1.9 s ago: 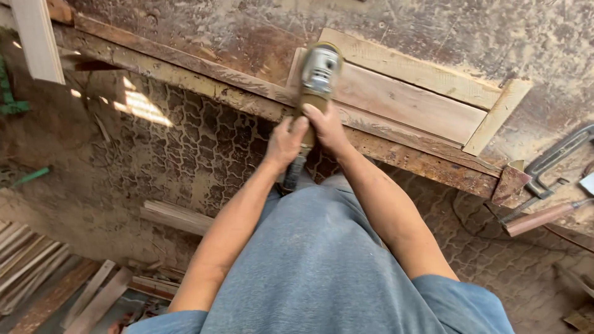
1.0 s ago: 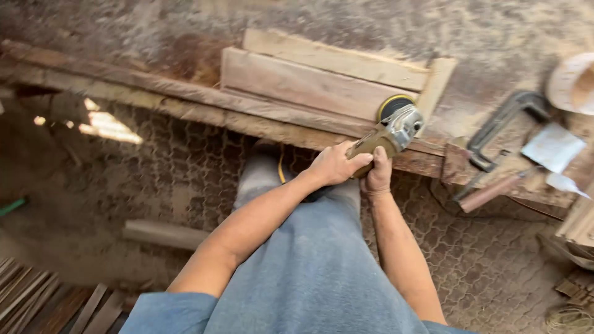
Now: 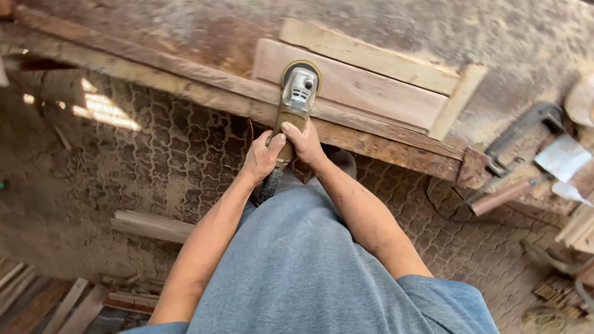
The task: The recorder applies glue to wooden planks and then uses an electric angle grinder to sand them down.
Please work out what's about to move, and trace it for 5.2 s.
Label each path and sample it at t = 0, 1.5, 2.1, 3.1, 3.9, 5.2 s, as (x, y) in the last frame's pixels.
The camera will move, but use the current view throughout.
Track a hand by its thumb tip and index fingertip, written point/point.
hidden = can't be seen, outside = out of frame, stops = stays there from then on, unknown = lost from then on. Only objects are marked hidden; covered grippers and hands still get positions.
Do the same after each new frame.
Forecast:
electric angle grinder: (294, 107) (243, 106) (253, 117) (298, 112) (233, 92) (270, 96)
left hand: (282, 136)/(279, 138) (234, 138)/(243, 137) (242, 144)/(249, 142) (284, 141)/(281, 143) (224, 125)/(231, 126) (257, 123)/(268, 129)
right hand: (285, 125)/(284, 115) (238, 128)/(240, 118) (246, 135)/(248, 125) (290, 131)/(287, 128) (225, 112)/(229, 100) (260, 115)/(262, 103)

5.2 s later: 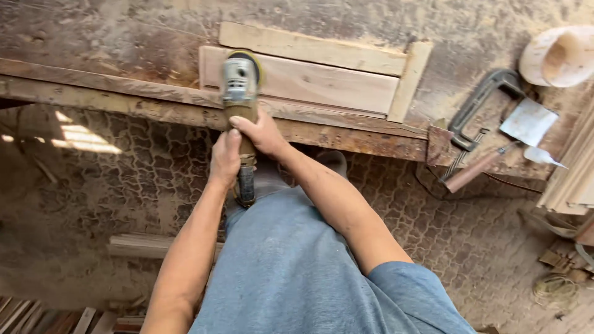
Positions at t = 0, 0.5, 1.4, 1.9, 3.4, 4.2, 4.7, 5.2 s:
electric angle grinder: (240, 100) (352, 115) (153, 162) (115, 161) (114, 147) (248, 154) (293, 128) (251, 114)
long pale wooden plank: (299, 81) (299, 81) (290, 68) (310, 80) (223, 63) (313, 84) (326, 89) (326, 89)
left hand: (231, 129)/(244, 134) (341, 137)/(332, 134) (171, 179)/(160, 157) (135, 177)/(123, 162) (137, 164)/(127, 141) (274, 181)/(253, 157) (289, 173)/(278, 156) (246, 155)/(239, 148)
right hand: (232, 120)/(234, 108) (349, 125)/(339, 122) (309, 83)/(327, 54) (324, 95)/(346, 84) (246, 70)/(216, 26) (340, 107)/(342, 72) (280, 146)/(279, 137) (243, 138)/(246, 124)

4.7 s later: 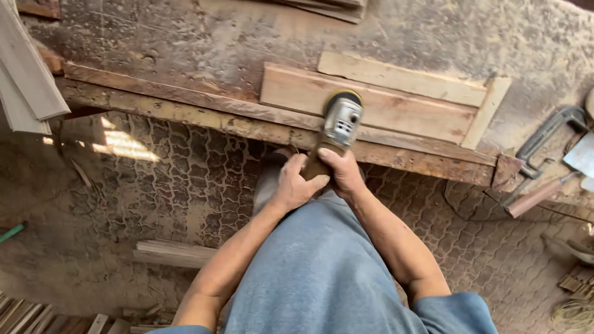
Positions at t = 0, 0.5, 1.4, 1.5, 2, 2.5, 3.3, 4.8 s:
electric angle grinder: (335, 135) (294, 119) (326, 127) (348, 131) (439, 141) (451, 141) (450, 149) (427, 136)
left hand: (327, 178)/(314, 161) (287, 157)/(274, 151) (318, 162)/(307, 157) (337, 164)/(322, 157) (424, 166)/(402, 160) (430, 165)/(413, 164) (431, 173)/(414, 165) (414, 163)/(392, 161)
right hand: (323, 151)/(320, 143) (287, 140)/(289, 128) (316, 146)/(315, 134) (339, 148)/(336, 138) (433, 154)/(425, 144) (452, 155)/(444, 143) (443, 162)/(438, 151) (421, 151)/(414, 141)

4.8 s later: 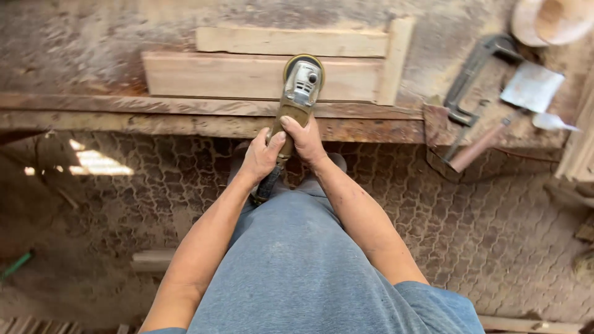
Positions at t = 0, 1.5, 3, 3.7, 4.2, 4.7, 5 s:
electric angle grinder: (297, 100) (206, 112) (151, 134) (345, 118) (191, 120) (187, 121) (165, 117)
left hand: (283, 134)/(279, 135) (197, 149)/(207, 152) (145, 166)/(167, 160) (325, 142)/(313, 136) (188, 162)/(192, 159) (180, 162)/(191, 156) (160, 151)/(180, 150)
right hand: (287, 118)/(287, 109) (195, 136)/(200, 124) (143, 157)/(153, 141) (336, 128)/(331, 120) (180, 146)/(186, 135) (177, 148)/(182, 137) (157, 141)/(165, 129)

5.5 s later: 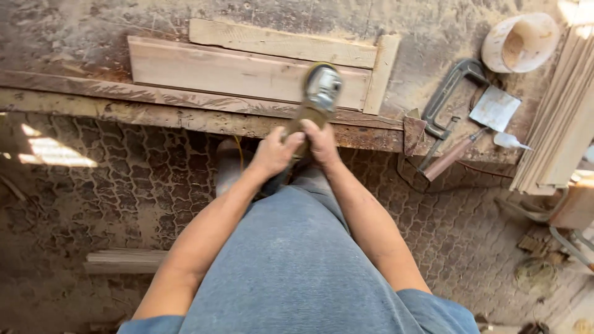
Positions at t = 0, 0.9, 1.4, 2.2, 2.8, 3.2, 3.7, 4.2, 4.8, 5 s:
electric angle grinder: (316, 107) (141, 110) (75, 146) (126, 202) (112, 192) (98, 195) (100, 192) (81, 194) (97, 186) (102, 172)
long pale wooden plank: (249, 74) (249, 74) (249, 74) (233, 64) (263, 94) (264, 90) outside outside stops
shorter wooden plank with a knot: hidden hidden outside outside outside outside outside outside (106, 43) (155, 70)
left hand: (301, 137)/(290, 136) (136, 149)/(152, 146) (118, 196)/(106, 180) (153, 212)/(142, 213) (134, 205)/(128, 203) (116, 208)/(119, 205) (109, 201)/(118, 201) (91, 202)/(100, 201) (113, 199)/(117, 199) (114, 188)/(118, 185)
right hand: (307, 122)/(301, 120) (131, 135)/(141, 126) (67, 187)/(76, 152) (246, 63)/(261, 45) (221, 75)/(233, 59) (277, 86)/(282, 82) outside (75, 3)/outside (151, 74)/(129, 16) (183, 103)/(173, 49)

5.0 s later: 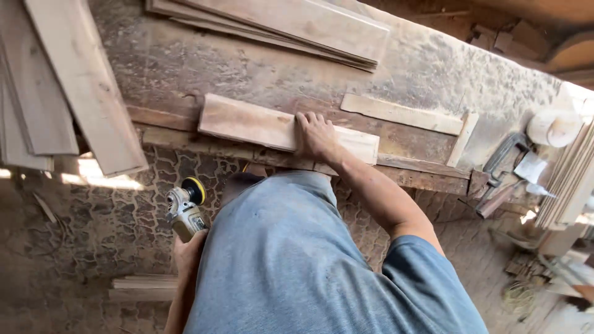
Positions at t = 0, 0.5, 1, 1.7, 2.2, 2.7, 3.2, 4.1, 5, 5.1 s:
electric angle grinder: (187, 213) (237, 206) (280, 196) (360, 170) (300, 143) (346, 157) (348, 159) (428, 170) (299, 146) (308, 145)
shorter wooden plank with a knot: (289, 130) (369, 135) stops
left hand: (203, 231)/(197, 226) (256, 226)/(243, 225) (297, 220)/(277, 211) (335, 208)/(316, 193) (305, 197)/(297, 199) (343, 204)/(331, 208) (350, 205)/(339, 206) (407, 195)/(385, 197) (299, 194)/(297, 204) (310, 194)/(304, 210)
right hand: (297, 156)/(299, 113) (370, 145)/(370, 124) (391, 167)/(397, 158) (358, 176)/(347, 164) (299, 161)/(296, 150) (348, 174)/(339, 171) (347, 175)/(342, 165) (428, 175)/(416, 171) (298, 165)/(292, 154) (308, 164)/(303, 155)

